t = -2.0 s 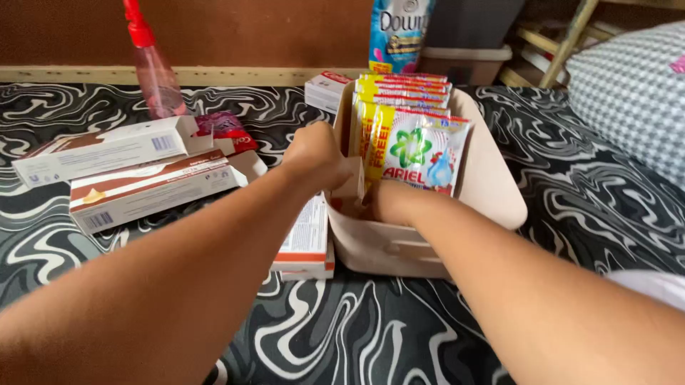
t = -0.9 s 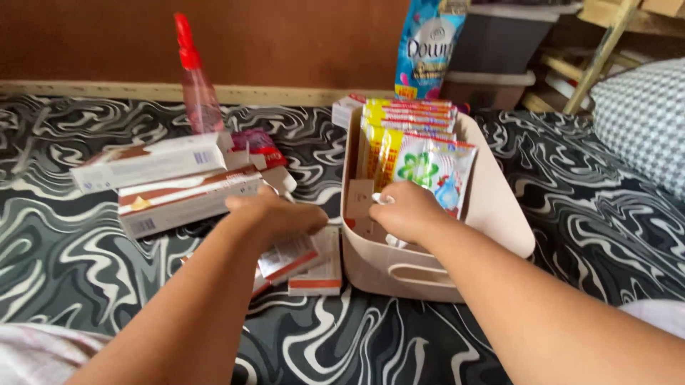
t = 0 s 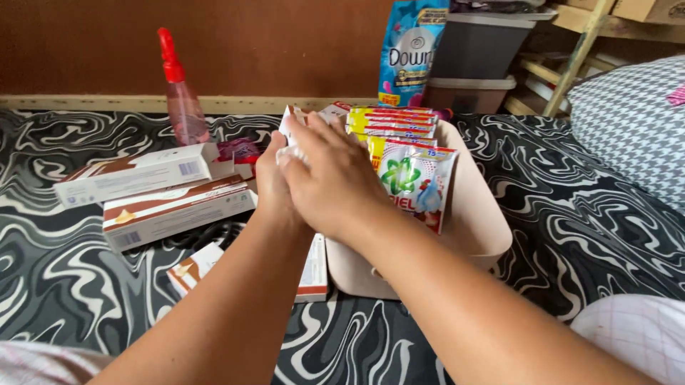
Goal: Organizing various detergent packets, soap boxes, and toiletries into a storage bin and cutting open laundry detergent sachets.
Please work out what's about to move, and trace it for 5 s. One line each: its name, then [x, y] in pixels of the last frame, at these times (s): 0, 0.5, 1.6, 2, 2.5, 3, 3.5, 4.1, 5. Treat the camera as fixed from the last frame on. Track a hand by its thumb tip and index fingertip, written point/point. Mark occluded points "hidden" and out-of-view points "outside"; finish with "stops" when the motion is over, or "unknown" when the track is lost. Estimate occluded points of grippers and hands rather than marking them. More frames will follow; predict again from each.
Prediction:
white and brown Dove soap box: [293, 124] [332, 176] [366, 188] [364, 181] [358, 171] [368, 162] [374, 156] [383, 150] [367, 153]
crumpled white wipe: [289, 153] [324, 144] [365, 126] [394, 158] [382, 161] [416, 157] [425, 151] [429, 153] [405, 151]
left hand: [275, 131]/[317, 118] [324, 146]/[363, 137] [335, 145]/[365, 151] [325, 164]/[348, 155] [352, 153]/[356, 162] [345, 165]/[361, 164] [373, 166]/[371, 173] [375, 162]/[381, 169] [382, 170]/[387, 181]
right hand: [294, 151]/[301, 115] [306, 141]/[342, 110] [348, 123]/[356, 147] [373, 146]/[363, 147] [387, 153]/[389, 172] [400, 151]/[407, 156] [398, 149]/[413, 152] [417, 153]/[419, 157] [395, 148]/[403, 152]

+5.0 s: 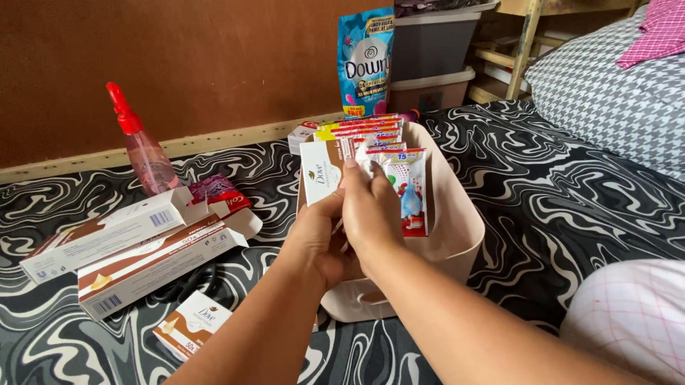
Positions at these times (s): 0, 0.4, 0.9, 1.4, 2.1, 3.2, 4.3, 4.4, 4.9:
white and brown Dove soap box: [325, 170] [332, 185] [312, 126] [355, 212] [322, 217] [293, 230] stops
white and brown Dove soap box: hidden [291, 297] [291, 297] [291, 297] [291, 297] [291, 297] [277, 308] [266, 303] [227, 112]
crumpled white wipe: [365, 160] [369, 160] [427, 178] [417, 176] hidden [363, 223] [365, 181] [365, 177] [262, 116]
left hand: [345, 184]/[354, 193] [310, 171]/[357, 186] [320, 116]/[314, 131] [355, 211]/[317, 183] [283, 200]/[291, 207] [301, 205]/[298, 214] [308, 315]/[271, 281] [299, 296]/[260, 279] [201, 94]/[240, 90]
right hand: [353, 160]/[365, 161] [358, 166]/[357, 166] [413, 179]/[401, 182] [402, 182]/[400, 181] [364, 190]/[355, 198] [352, 198]/[338, 207] [349, 176]/[349, 186] [356, 176]/[361, 180] [250, 113]/[254, 99]

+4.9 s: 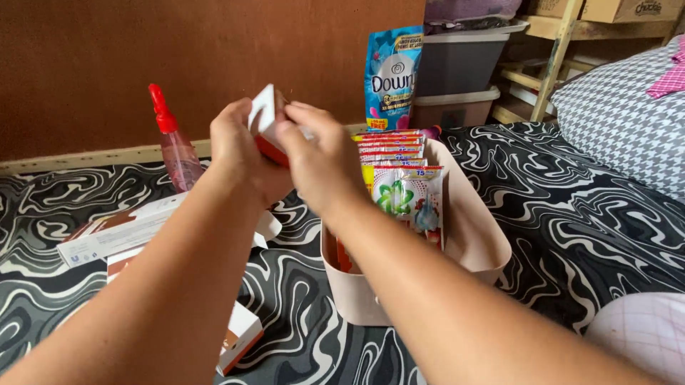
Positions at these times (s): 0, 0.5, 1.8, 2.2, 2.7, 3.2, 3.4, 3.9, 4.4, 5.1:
white and brown Dove soap box: [272, 125] [318, 135] [315, 126] [321, 123] [340, 127] [309, 87] [312, 86] [315, 80] [342, 116] [396, 239]
crumpled white wipe: [304, 130] [316, 89] hidden [332, 82] [369, 87] [347, 81] [350, 111] [365, 75] [392, 107] hidden
left hand: [250, 108]/[285, 105] [295, 101]/[335, 105] [277, 121]/[297, 120] [280, 128]/[283, 118] [317, 120]/[331, 131] [300, 91]/[331, 95] [290, 85]/[329, 92] [305, 91]/[316, 116] [365, 123]/[321, 124] [327, 177]/[325, 175]
right hand: [294, 127]/[298, 114] [303, 88]/[327, 73] [356, 113]/[338, 125] [346, 77]/[348, 86] [406, 47]/[394, 88] [317, 116]/[349, 67] [305, 117]/[314, 108] [337, 72]/[335, 78] [383, 111]/[383, 103] [382, 200]/[394, 197]

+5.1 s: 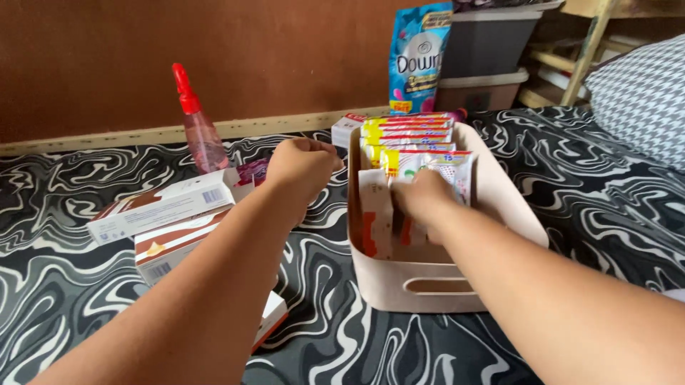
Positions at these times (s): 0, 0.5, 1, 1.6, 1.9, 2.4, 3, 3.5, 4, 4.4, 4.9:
white and brown Dove soap box: [408, 228] [403, 240] stops
white and brown Dove soap box: [270, 318] [270, 318] [270, 318] [243, 323] [278, 219] [303, 173] [314, 150] [412, 128] [417, 147] [402, 162] [397, 159]
crumpled white wipe: hidden hidden [382, 161] [313, 145] [314, 144] [328, 107] [365, 141] [395, 169] hidden hidden hidden
left hand: [337, 162]/[336, 160] [370, 210]/[362, 193] [301, 215]/[301, 202] [278, 316]/[250, 291] [310, 209]/[262, 204] [261, 135]/[326, 145] [266, 104]/[326, 126] [372, 125]/[359, 106] [410, 170]/[356, 140] [406, 176]/[359, 148] [400, 183]/[363, 146]
right hand: [393, 188]/[406, 184] [410, 206]/[413, 204] [380, 134]/[376, 136] [312, 132]/[305, 125] [315, 95]/[304, 116] [346, 67]/[327, 66] [299, 82]/[287, 88] [395, 120]/[383, 126] [444, 133]/[424, 134] [426, 153]/[427, 143] [416, 169]/[425, 133]

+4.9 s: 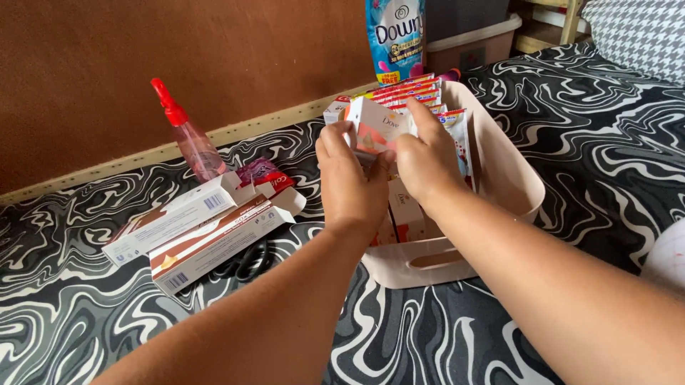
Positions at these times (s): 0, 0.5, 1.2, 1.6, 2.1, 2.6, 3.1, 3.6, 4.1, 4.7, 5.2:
white and brown Dove soap box: [378, 128] [364, 134] [360, 129] [363, 132] [363, 132] [364, 131] [361, 131] [373, 132] [381, 138] [378, 139] [371, 150]
crumpled white wipe: hidden [367, 101] [394, 129] [396, 143] [399, 134] [407, 134] [387, 142] [418, 135] [417, 121] [397, 121] [378, 121]
left hand: [392, 154]/[347, 123] [384, 154]/[341, 124] [386, 156]/[344, 128] [371, 165]/[343, 132] [378, 161]/[341, 133] [387, 160]/[341, 137] [370, 152]/[340, 134] [386, 160]/[342, 137] [374, 174]/[333, 113] [392, 167]/[352, 140] [386, 175]/[359, 146]
right hand: [408, 137]/[412, 98] [391, 131]/[388, 117] [413, 130]/[407, 120] [370, 133]/[392, 136] [391, 137]/[392, 130] [395, 131]/[399, 122] [377, 142]/[370, 131] [410, 138]/[416, 128] [414, 133]/[414, 108] [383, 120]/[396, 108] [379, 128]/[375, 107]

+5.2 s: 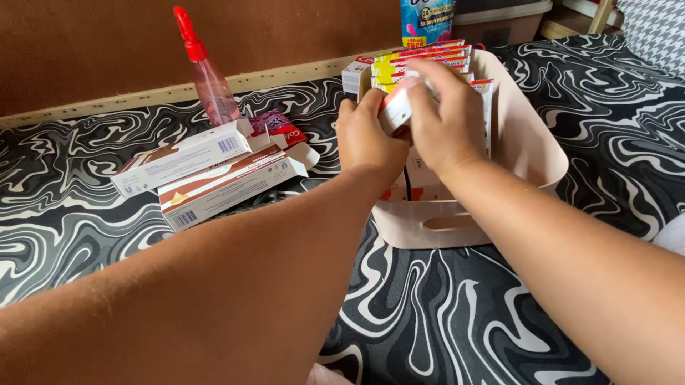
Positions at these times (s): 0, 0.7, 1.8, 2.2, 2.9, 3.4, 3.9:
left hand: [409, 137]/[386, 104] [403, 118]/[372, 104] [411, 124]/[373, 110] [415, 122]/[375, 104] [407, 130]/[373, 100] [405, 133]/[375, 102] [411, 121]/[374, 100]
right hand: [413, 83]/[411, 63] [387, 100]/[402, 55] [391, 99]/[410, 57] [396, 95]/[404, 54] [404, 96]/[428, 71] [402, 94]/[416, 66] [400, 93]/[409, 57]

